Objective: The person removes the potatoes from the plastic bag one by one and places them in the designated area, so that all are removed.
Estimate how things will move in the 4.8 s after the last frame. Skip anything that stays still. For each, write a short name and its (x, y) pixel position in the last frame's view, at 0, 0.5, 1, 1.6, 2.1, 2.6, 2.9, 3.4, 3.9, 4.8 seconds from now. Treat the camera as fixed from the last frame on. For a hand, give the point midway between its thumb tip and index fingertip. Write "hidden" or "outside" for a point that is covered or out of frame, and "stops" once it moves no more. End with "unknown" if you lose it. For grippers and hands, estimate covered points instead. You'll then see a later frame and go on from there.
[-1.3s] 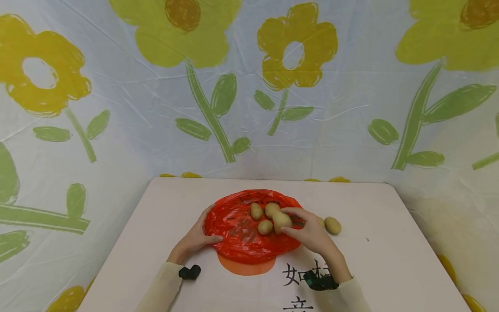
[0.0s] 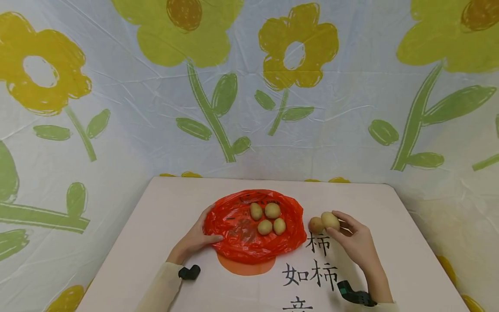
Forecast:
small yellow potato: (331, 222) (345, 227) (352, 227) (350, 229) (346, 227) stops
right hand: (331, 222) (347, 226) (354, 226) (353, 228) (350, 226) (349, 226) (349, 226) (350, 222) (340, 214) (322, 207)

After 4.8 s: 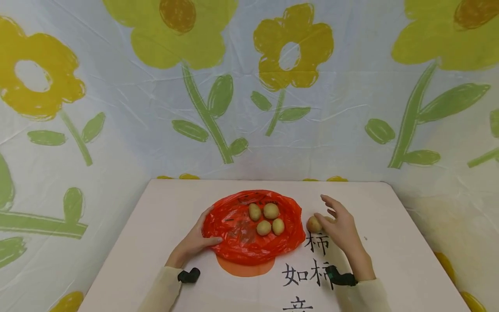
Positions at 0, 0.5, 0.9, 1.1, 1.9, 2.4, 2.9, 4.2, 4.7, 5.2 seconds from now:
small oblong potato: (254, 212) (254, 212) (254, 212) (254, 212) (254, 212) (254, 212) (249, 212) (243, 214) stops
right hand: (320, 207) (307, 204) (293, 203) (285, 204) (262, 210) (250, 212) (245, 209) (242, 216) stops

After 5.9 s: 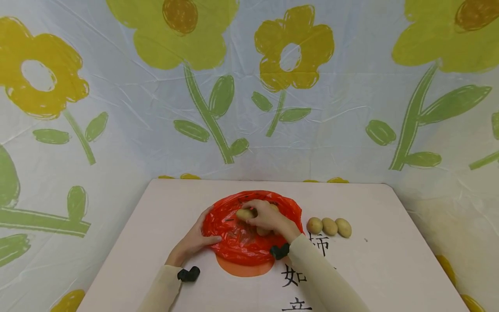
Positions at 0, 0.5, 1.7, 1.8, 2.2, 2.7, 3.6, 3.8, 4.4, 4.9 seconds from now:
small oblong potato: (245, 215) (246, 213) (268, 220) (272, 221) (288, 223) (302, 224) (317, 241) stops
right hand: (245, 215) (246, 214) (271, 223) (273, 222) (288, 225) (304, 227) (318, 243) stops

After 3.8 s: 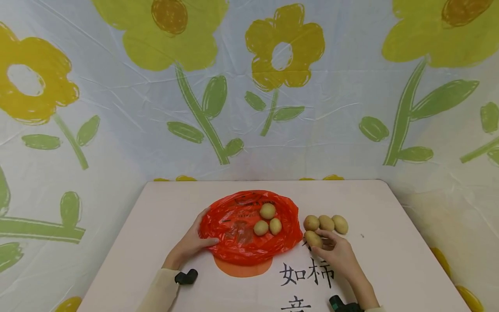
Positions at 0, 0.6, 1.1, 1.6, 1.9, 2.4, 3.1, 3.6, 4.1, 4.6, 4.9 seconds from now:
right hand: (315, 241) (316, 241) (315, 239) (312, 235) (308, 229) (291, 216) (264, 214) (259, 216) (257, 222) (254, 225) (253, 228)

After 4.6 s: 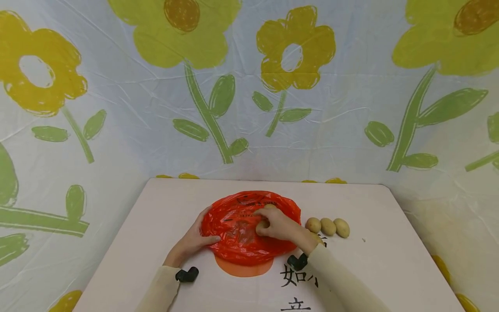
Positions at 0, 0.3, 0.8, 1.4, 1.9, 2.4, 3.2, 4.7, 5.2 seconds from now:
small yellow potato: (262, 228) (262, 228) (260, 230) (253, 228) (254, 230) (254, 230) (256, 228) (286, 235) (303, 241)
right hand: (256, 225) (255, 228) (255, 231) (246, 230) (250, 235) (252, 236) (253, 233) (285, 238) (302, 243)

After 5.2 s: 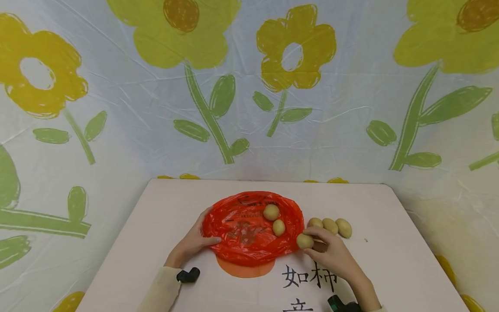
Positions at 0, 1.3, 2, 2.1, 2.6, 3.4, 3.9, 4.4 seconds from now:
small yellow potato: (305, 242) (337, 243) stops
right hand: (304, 244) (337, 244) (335, 244) (335, 244) (335, 244) (337, 232) (311, 220) (285, 216)

